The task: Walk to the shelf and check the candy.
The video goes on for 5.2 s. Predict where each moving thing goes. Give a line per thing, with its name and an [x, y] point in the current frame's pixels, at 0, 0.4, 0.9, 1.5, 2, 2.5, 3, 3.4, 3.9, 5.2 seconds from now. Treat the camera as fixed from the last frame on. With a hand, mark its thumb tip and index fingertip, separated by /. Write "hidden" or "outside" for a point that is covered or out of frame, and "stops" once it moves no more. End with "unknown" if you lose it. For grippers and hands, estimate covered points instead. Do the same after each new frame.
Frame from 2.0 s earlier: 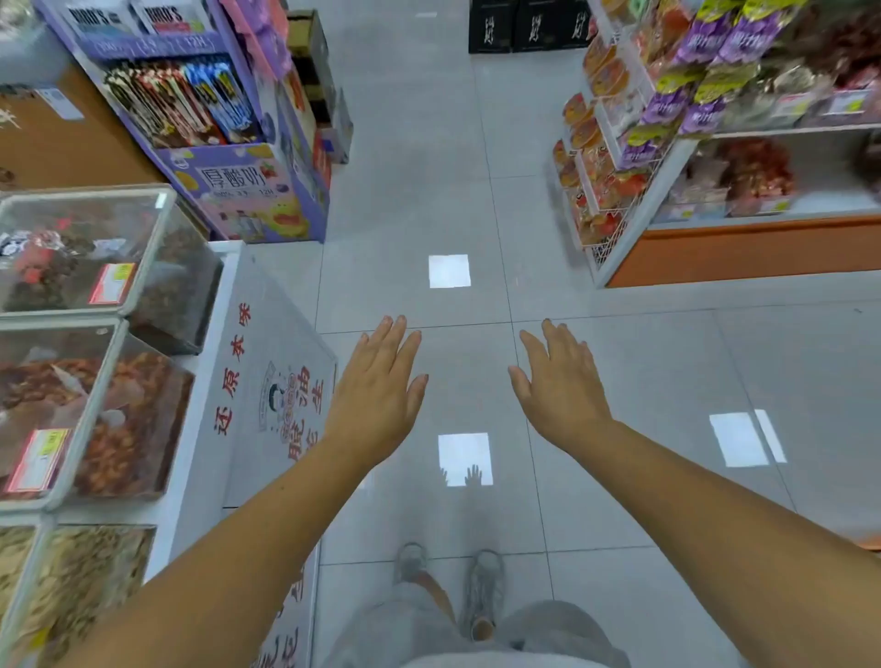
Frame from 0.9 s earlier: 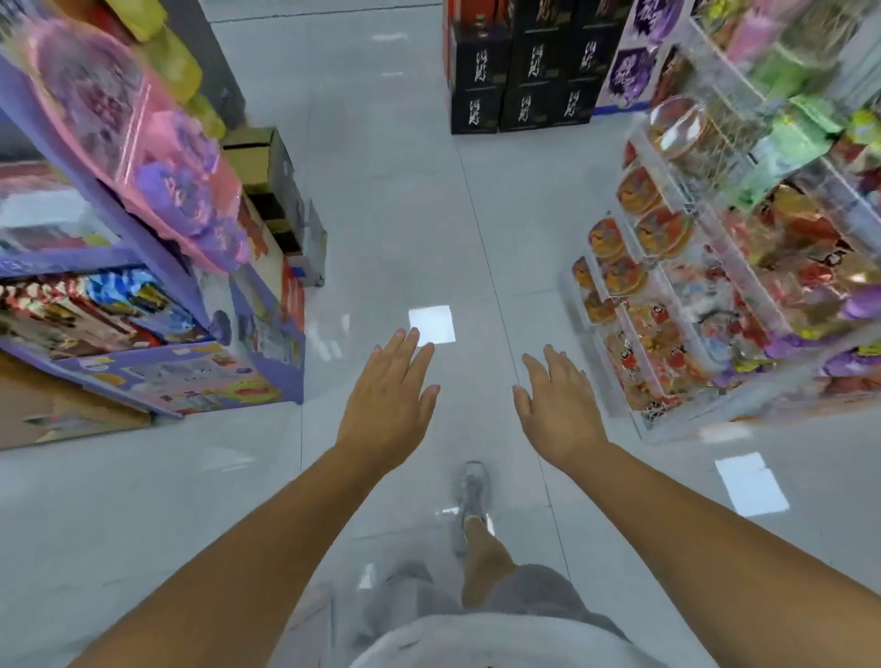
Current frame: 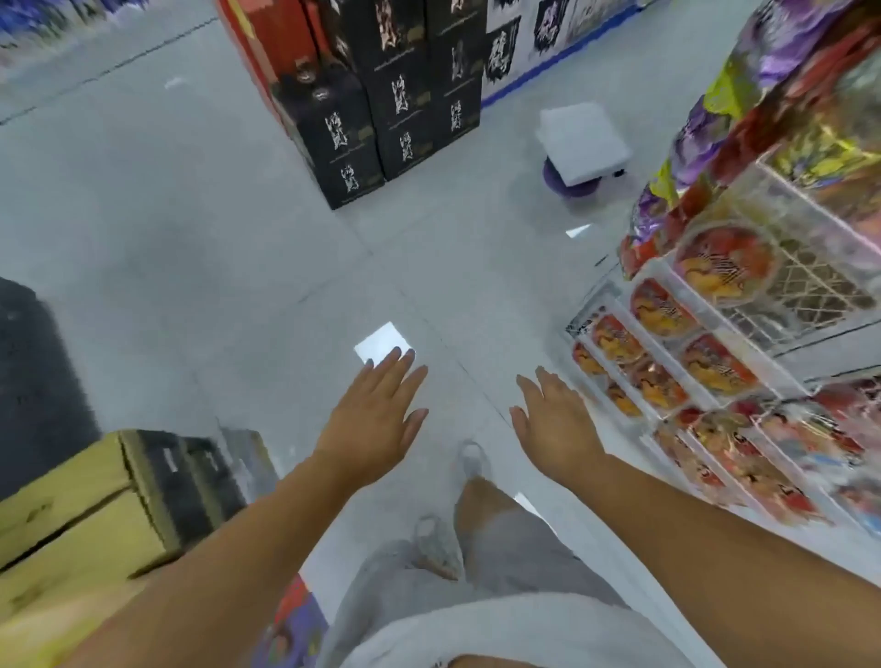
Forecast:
left hand: [422, 406]/[415, 373] [433, 187]/[437, 173] [493, 35]/[513, 46] outside/[651, 6] outside/[720, 17] outside/[743, 12] outside/[773, 14] outside/[815, 16] [759, 80]/[779, 94] [755, 115]/[778, 121]
right hand: [516, 402]/[523, 372] [501, 228]/[511, 215] [533, 119]/[551, 124] [643, 69]/[659, 86] [651, 58]/[664, 85] [671, 63]/[684, 90] [704, 58]/[715, 85] [733, 51]/[733, 77] [706, 122]/[718, 136] [728, 127]/[746, 136]

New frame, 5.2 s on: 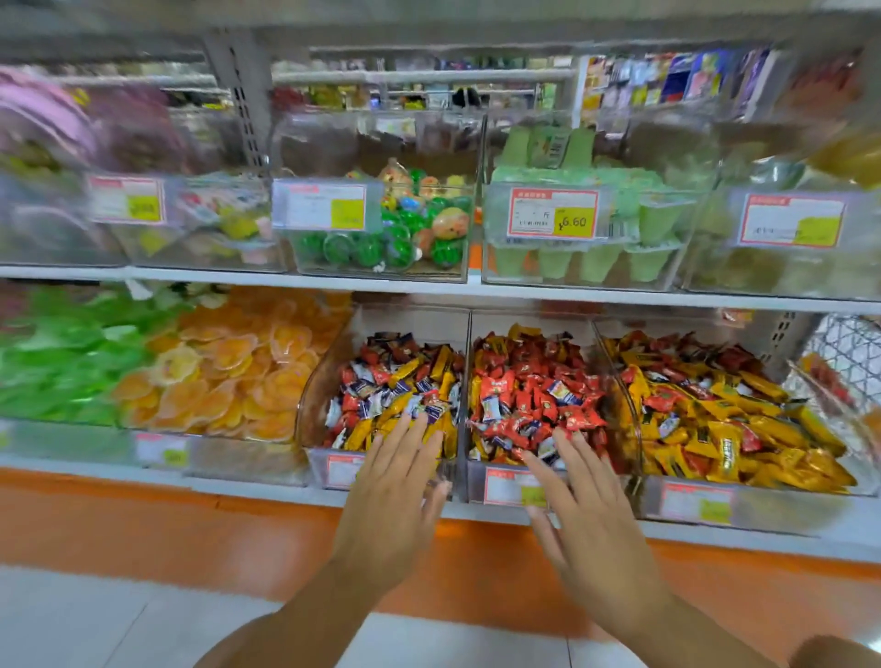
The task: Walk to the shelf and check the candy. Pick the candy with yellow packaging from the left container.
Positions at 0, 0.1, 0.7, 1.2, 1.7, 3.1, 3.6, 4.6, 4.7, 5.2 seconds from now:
handful of yellow-wrapped candies: hidden hidden [384, 417] [402, 397] [395, 398] [581, 366] hidden hidden hidden hidden
handful of yellow-wrapped candies: hidden hidden [401, 368] [403, 371] [437, 358] [659, 368] hidden hidden hidden hidden
handful of yellow-wrapped candies: hidden hidden hidden hidden hidden hidden hidden [351, 440] [359, 441] [378, 418]
left hand: [441, 477]/[436, 430] [430, 458]/[423, 414] [396, 422]/[397, 387] [406, 419]/[408, 375] [401, 409]/[406, 367] [593, 373]/[593, 322] [621, 366]/[629, 325] [321, 416]/[339, 385] [326, 412]/[343, 379] [360, 420]/[364, 381]
right hand: [534, 501]/[528, 454] [522, 506]/[515, 460] [433, 399]/[416, 392] [412, 370]/[391, 365] [454, 352]/[434, 355] [676, 383]/[651, 347] [763, 398]/[729, 348] [380, 462]/[336, 431] [385, 462]/[348, 438] [373, 434]/[358, 422]

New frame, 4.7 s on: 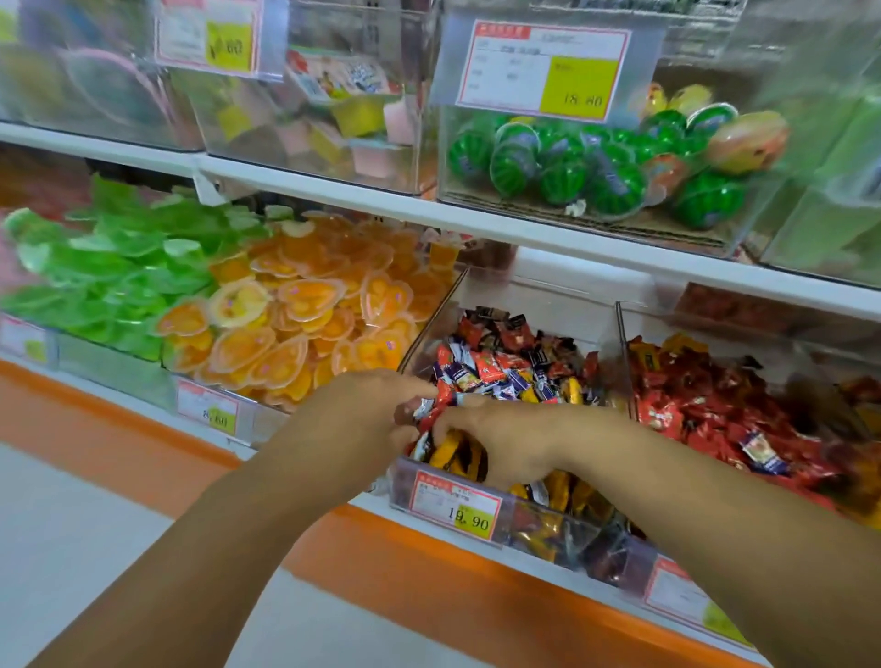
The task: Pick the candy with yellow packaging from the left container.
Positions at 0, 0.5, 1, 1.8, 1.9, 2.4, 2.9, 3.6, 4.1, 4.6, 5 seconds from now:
handful of yellow-wrapped candies: [449, 450] [487, 431] [503, 400] [506, 391] [498, 390] [451, 372] [493, 401] [476, 405] [491, 404] [445, 375] [441, 376]
handful of yellow-wrapped candies: hidden hidden hidden hidden hidden hidden hidden hidden hidden [533, 431] [527, 459]
left hand: [423, 410]/[451, 367] [467, 432]/[477, 376] [501, 432]/[490, 426] [538, 407]/[538, 377] [529, 413]/[527, 387] [475, 398]/[474, 346] [529, 439]/[488, 372] [489, 438]/[498, 399] [537, 425]/[492, 359] [506, 398]/[453, 345] [489, 397]/[446, 344]
right hand: [483, 490]/[434, 443] [478, 452]/[458, 430] [499, 408]/[486, 396] [500, 420]/[490, 379] [489, 426]/[479, 365] [521, 475]/[477, 470] [512, 438]/[511, 406] [577, 460]/[516, 442] [534, 436]/[528, 435] [523, 428]/[498, 409] [530, 467]/[504, 446]

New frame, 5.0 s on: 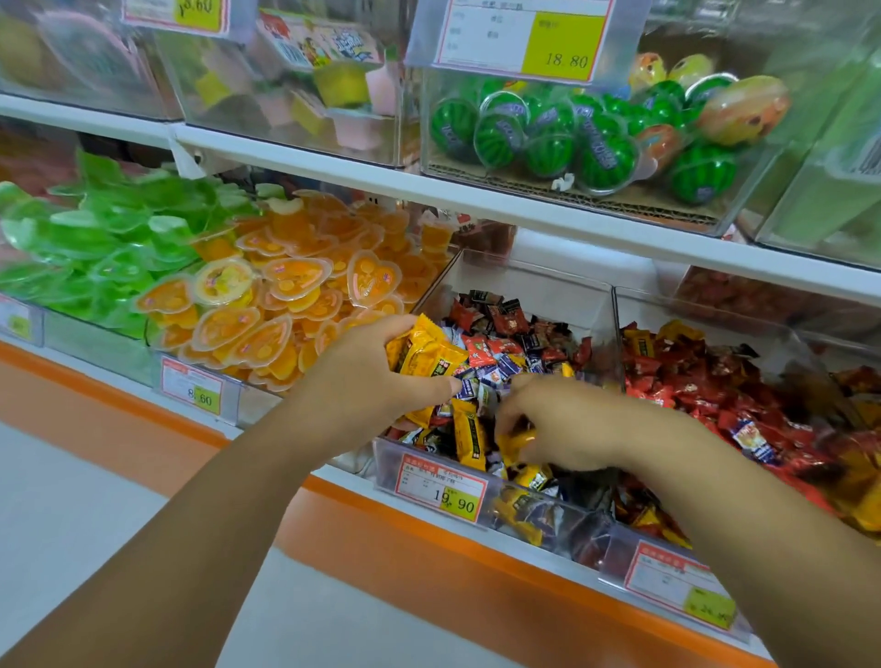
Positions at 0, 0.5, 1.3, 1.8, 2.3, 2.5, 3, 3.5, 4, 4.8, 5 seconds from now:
handful of yellow-wrapped candies: [427, 357] [418, 353] [430, 350] [670, 378] outside outside hidden hidden hidden hidden hidden
handful of yellow-wrapped candies: [515, 443] [466, 418] [516, 364] [844, 418] hidden hidden hidden hidden hidden hidden hidden
left hand: [474, 379]/[434, 325] [459, 381]/[439, 341] [473, 374]/[453, 326] [720, 406]/[714, 364] outside outside [817, 431]/[810, 361] [446, 452]/[465, 405] [488, 412]/[502, 349] [465, 380]/[454, 374] [464, 376]/[464, 353]
right hand: [517, 451]/[492, 430] [443, 448]/[461, 407] [468, 365]/[498, 330] [786, 408]/[798, 362] outside outside outside [567, 385]/[536, 379] [537, 408]/[517, 386] [555, 393]/[551, 372] [535, 367]/[544, 363]

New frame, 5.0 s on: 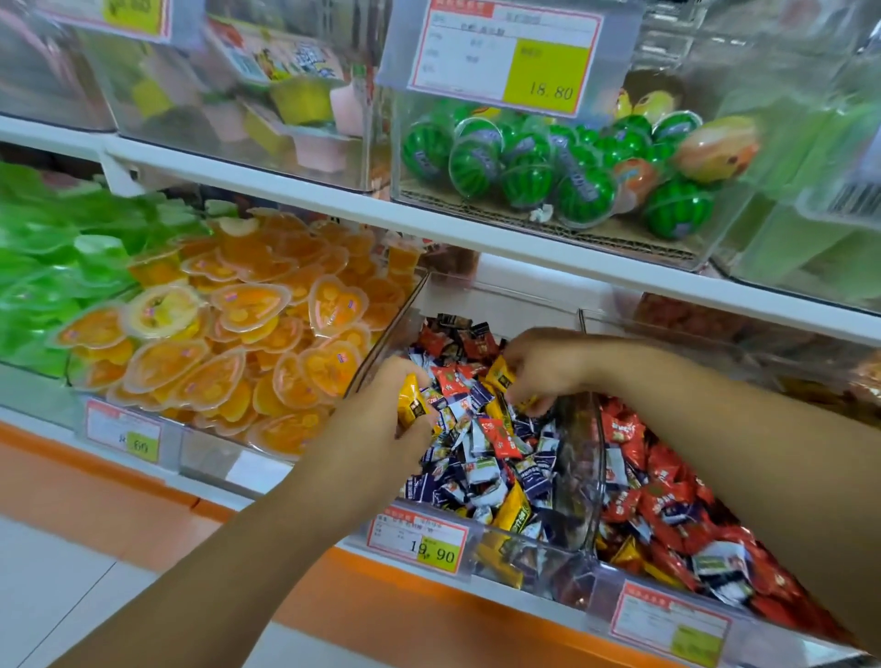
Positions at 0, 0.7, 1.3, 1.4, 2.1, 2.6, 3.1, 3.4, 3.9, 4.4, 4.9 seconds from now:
handful of yellow-wrapped candies: [412, 401] [443, 380] [454, 393] [457, 397] [410, 376] [463, 425] [389, 390] [376, 396] [381, 397] [380, 400] [383, 406]
handful of yellow-wrapped candies: hidden hidden hidden hidden hidden hidden hidden [467, 464] [432, 491] [514, 525] [541, 520]
left hand: [437, 411]/[437, 387] [484, 366]/[470, 348] [497, 405]/[465, 367] [505, 412]/[474, 380] [442, 383]/[442, 364] [507, 463]/[490, 422] [431, 418]/[432, 413] [436, 415]/[419, 426] [426, 415]/[407, 442] [428, 415]/[431, 424] [425, 426]/[413, 432]
right hand: [508, 395]/[517, 391] [488, 430]/[468, 381] [455, 441]/[475, 324] [450, 443]/[469, 324] [527, 514]/[497, 486] [492, 408]/[495, 413] [476, 511]/[416, 496] [468, 484]/[450, 445] [445, 508]/[426, 483] [486, 551]/[475, 523] [470, 537]/[471, 518]

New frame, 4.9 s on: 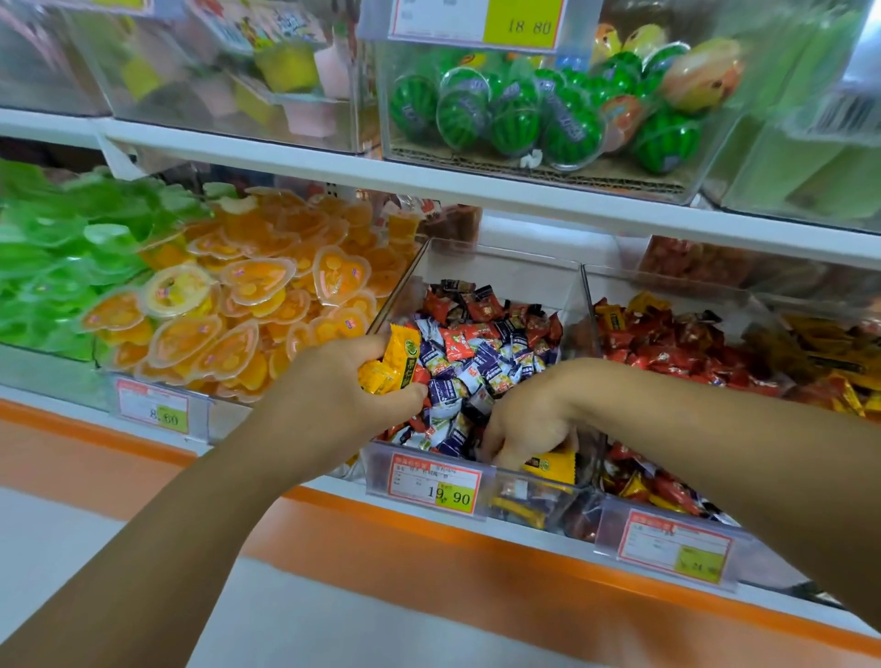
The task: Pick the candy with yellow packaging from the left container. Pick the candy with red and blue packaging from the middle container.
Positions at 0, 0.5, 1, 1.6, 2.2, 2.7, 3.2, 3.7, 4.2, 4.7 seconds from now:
handful of yellow-wrapped candies: [391, 362] [405, 360] [769, 355] outside hidden hidden hidden hidden hidden hidden
handful of yellow-wrapped candies: [551, 464] [509, 360] outside outside hidden hidden hidden hidden hidden hidden
handful of red-wrapped candies: hidden hidden hidden hidden hidden hidden [415, 408] [478, 356] [595, 322] hidden
left hand: [432, 378]/[421, 384] [444, 375]/[437, 362] [863, 376]/[774, 399] outside [515, 359]/[525, 319] [372, 382]/[390, 326] [369, 371]/[381, 306] [366, 369]/[385, 296] [368, 368]/[388, 313] [377, 389]/[395, 342]
right hand: [484, 483]/[485, 468] [490, 319]/[492, 340] outside outside [794, 374]/[757, 340] [457, 398]/[428, 382] [414, 415]/[393, 407] [469, 371]/[454, 349] [584, 332]/[579, 309] [671, 341]/[645, 311]

